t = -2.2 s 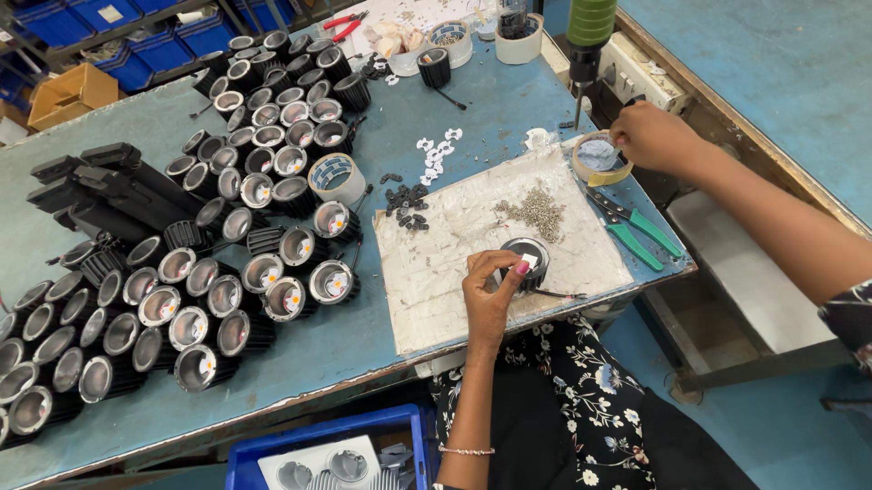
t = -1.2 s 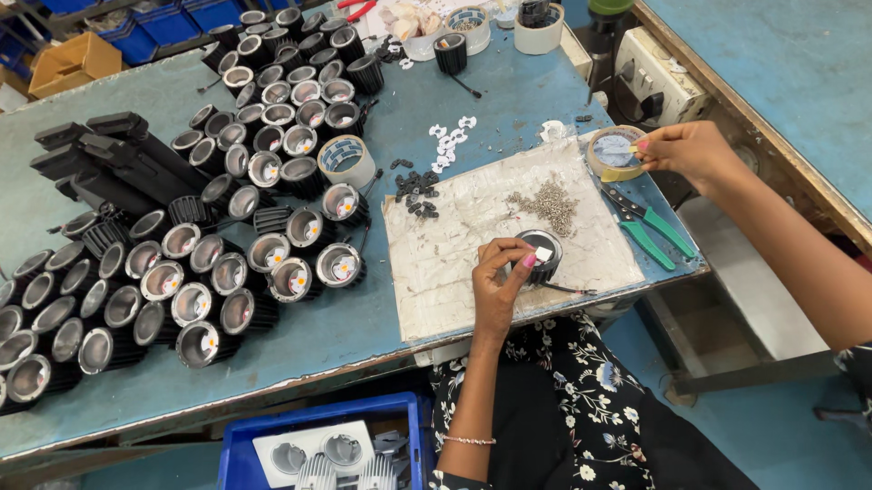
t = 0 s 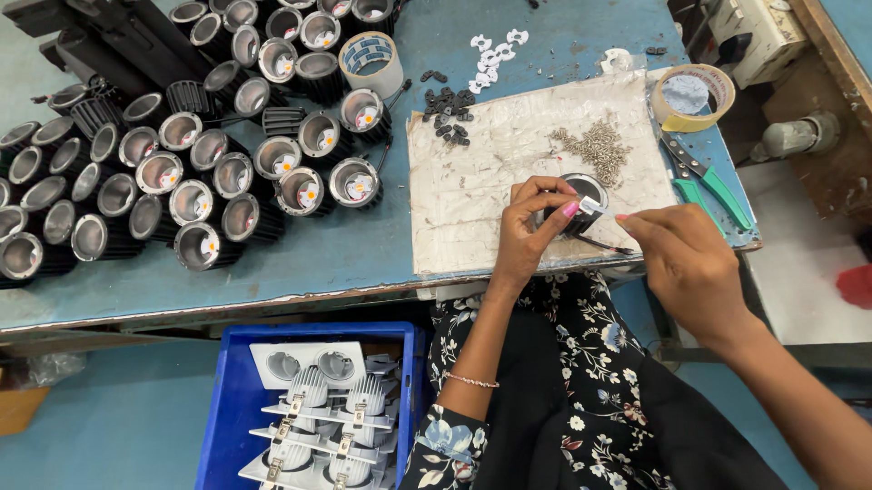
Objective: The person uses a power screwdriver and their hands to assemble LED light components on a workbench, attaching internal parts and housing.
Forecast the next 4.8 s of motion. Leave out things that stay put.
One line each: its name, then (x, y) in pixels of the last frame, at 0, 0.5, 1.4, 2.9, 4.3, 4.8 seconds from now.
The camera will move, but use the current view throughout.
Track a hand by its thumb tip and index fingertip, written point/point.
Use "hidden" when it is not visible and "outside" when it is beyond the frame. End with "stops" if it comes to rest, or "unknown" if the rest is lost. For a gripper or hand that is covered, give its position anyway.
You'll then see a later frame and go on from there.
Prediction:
thin metal paste applicator: (609, 214) (613, 216) (623, 199) (620, 215) (619, 213) (630, 201)
right hand: (645, 235)/(624, 218) (652, 240)/(625, 220) (647, 200)/(646, 189) (651, 231)/(649, 229) (652, 223)/(649, 224) (662, 211)/(660, 203)

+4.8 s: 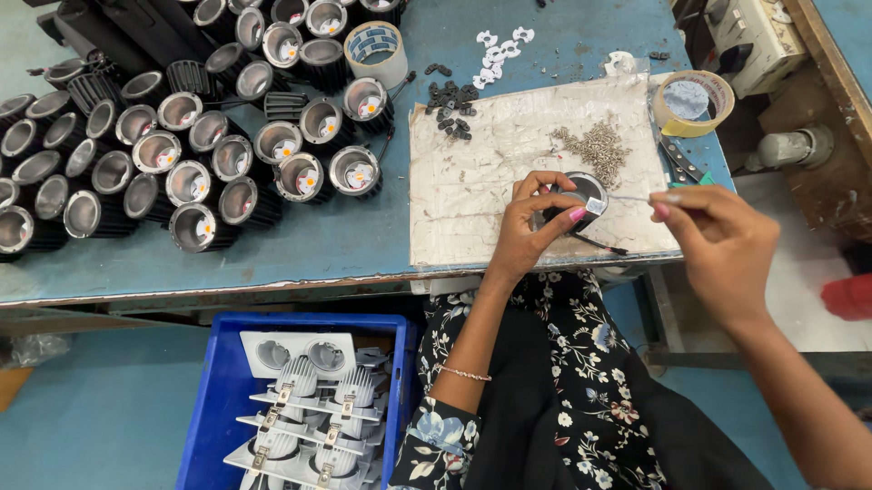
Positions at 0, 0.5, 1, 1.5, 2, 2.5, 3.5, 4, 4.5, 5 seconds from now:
black cylindrical LED housing: (576, 201) (581, 201) (573, 204) (583, 238) (593, 265) (586, 268) (582, 262) (576, 263) stops
thin metal paste applicator: (632, 199) (696, 109) hidden hidden hidden hidden hidden hidden hidden hidden
small square LED chip: (595, 206) (593, 204) (571, 200) (577, 250) (610, 271) (588, 267) (580, 258) (578, 258) stops
left hand: (581, 217)/(582, 209) (578, 213)/(582, 207) (587, 231)/(574, 204) (589, 264)/(562, 221) (606, 297)/(560, 248) (589, 300)/(577, 259) (587, 292)/(573, 248) (579, 301)/(572, 261) (579, 297)/(575, 256) (574, 295)/(572, 265)
right hand: (664, 210)/(662, 202) (723, 108)/(717, 109) (615, 217)/(607, 200) (604, 251)/(593, 230) (627, 287)/(630, 282) (607, 268)/(618, 276) (602, 265)/(593, 256) (598, 270)/(595, 263) stops

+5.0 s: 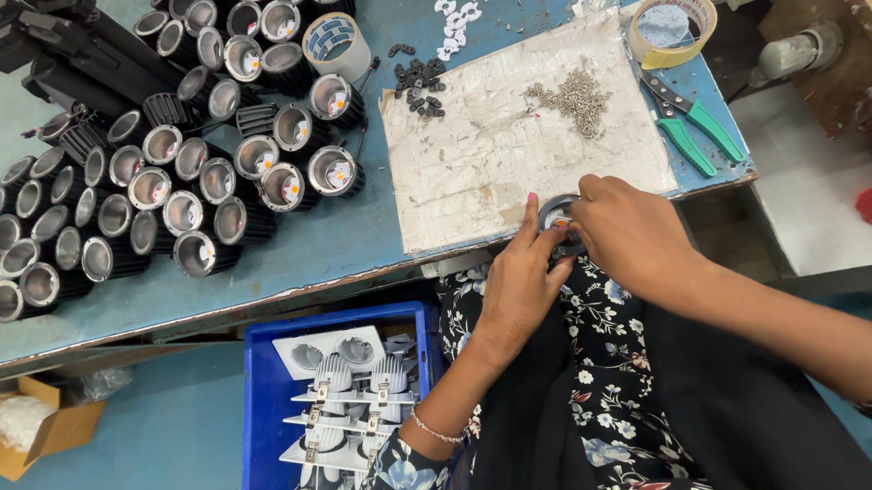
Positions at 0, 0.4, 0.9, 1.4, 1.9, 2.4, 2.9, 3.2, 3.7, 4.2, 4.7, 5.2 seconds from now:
black cylindrical LED housing: (563, 225) (563, 225) (562, 216) (565, 218) (571, 224) (614, 264) (626, 273) (605, 249) (563, 206) (558, 200) (563, 205) (560, 209)
small square LED chip: (560, 223) (562, 221) (564, 215) (570, 220) (575, 225) (621, 258) (629, 265) (608, 243) (564, 205) (561, 204) (560, 208) (558, 211)
left hand: (568, 262)/(561, 231) (569, 259)/(560, 233) (572, 250)/(556, 218) (578, 253)/(563, 206) (587, 252)/(568, 215) (632, 303)/(614, 255) (631, 313)/(624, 259) (610, 289)/(597, 244) (581, 234)/(561, 201) (576, 232)/(557, 195) (571, 238)/(554, 207) (562, 241)/(554, 216)
right hand: (582, 232)/(588, 228) (578, 222)/(590, 224) (589, 229)/(585, 217) (580, 217)/(579, 215) (612, 228)/(604, 220) (634, 276)/(634, 261) (630, 283)/(623, 254) (624, 276)/(624, 247) (602, 233)/(604, 209) (604, 232)/(573, 204) (602, 234)/(575, 213) (596, 233)/(575, 215)

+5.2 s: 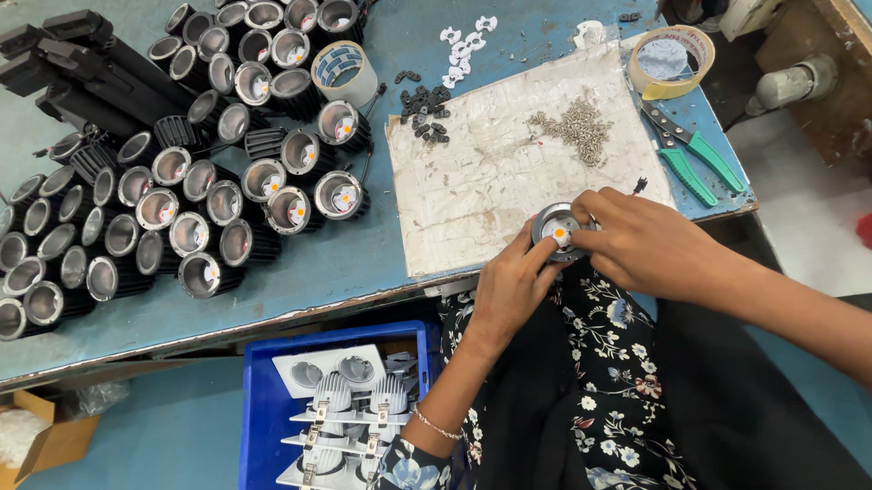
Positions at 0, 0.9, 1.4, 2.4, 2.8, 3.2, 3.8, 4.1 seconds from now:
black cylindrical LED housing: (561, 233) (569, 245) (570, 239) (570, 236) (573, 245) (571, 256) (629, 306) (625, 301)
small square LED chip: (560, 234) (569, 242) (566, 235) (566, 236) (570, 244) (567, 258) (607, 301) (602, 296)
white plastic chip holder: hidden hidden (456, 83) (570, 198) (553, 202) stops
left hand: (563, 264)/(556, 239) (576, 273)/(547, 222) (571, 267)/(546, 219) (580, 268)/(537, 214) (570, 277)/(565, 238) (571, 287)/(565, 252) (607, 347)/(605, 298) (597, 342)/(595, 298)
right hand: (597, 257)/(577, 239) (466, 85)/(470, 68) (455, 91)/(469, 77) (591, 214)/(574, 176) (570, 213)/(556, 183) (614, 248)/(602, 229) (632, 307)/(628, 269) (630, 310)/(621, 279)

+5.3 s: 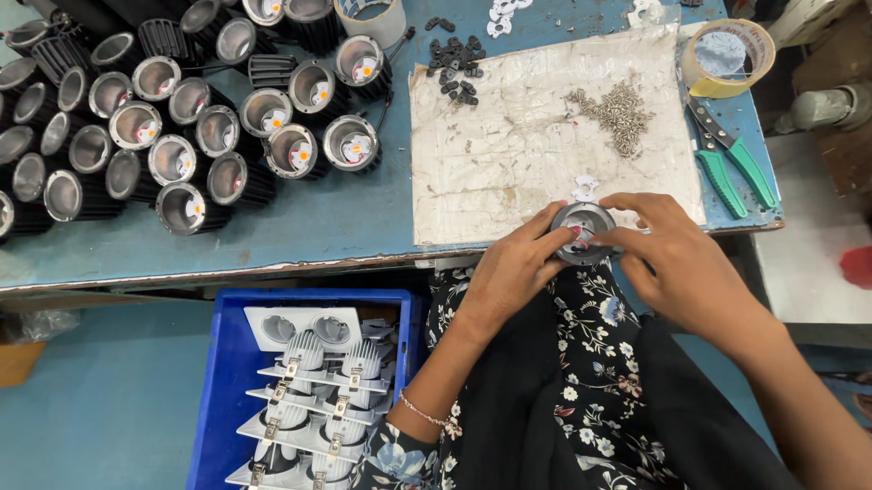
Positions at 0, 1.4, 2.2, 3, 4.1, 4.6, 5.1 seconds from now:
white plastic chip holder: (585, 188) (609, 170) (572, 227) stops
left hand: (565, 266)/(574, 230) (577, 259)/(567, 205) (568, 260)/(571, 233) (571, 260)/(570, 222) stops
right hand: (625, 258)/(594, 237) (612, 194)/(611, 155) (581, 235)/(573, 214) (607, 237)/(594, 219) (583, 237)/(582, 214) (587, 233)/(580, 220) (601, 233)/(583, 212)

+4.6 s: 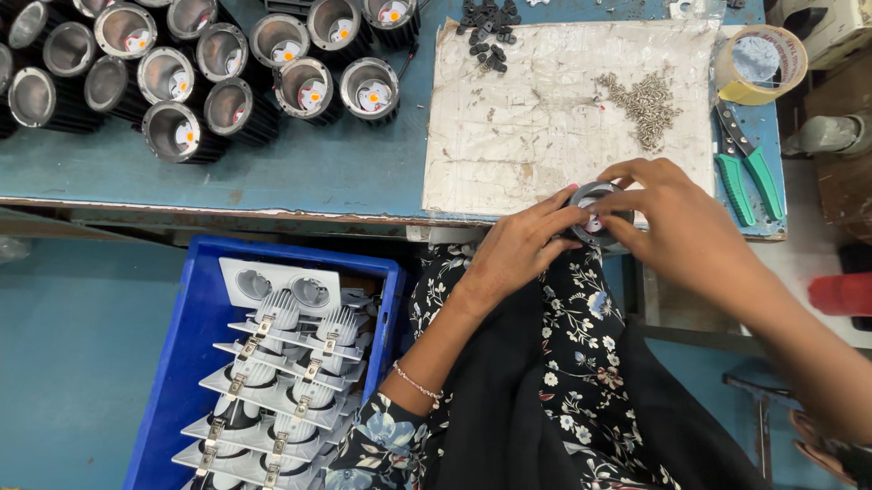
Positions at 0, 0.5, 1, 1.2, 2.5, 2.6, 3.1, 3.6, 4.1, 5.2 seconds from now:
right hand: (602, 223)/(595, 210) (615, 225)/(600, 202) (613, 232)/(597, 214) (617, 228)/(598, 211) (596, 235)/(598, 211) (596, 234)/(596, 210) (596, 235)/(593, 206) (598, 240)/(594, 212) (598, 237)/(591, 209) (658, 177)/(654, 164)

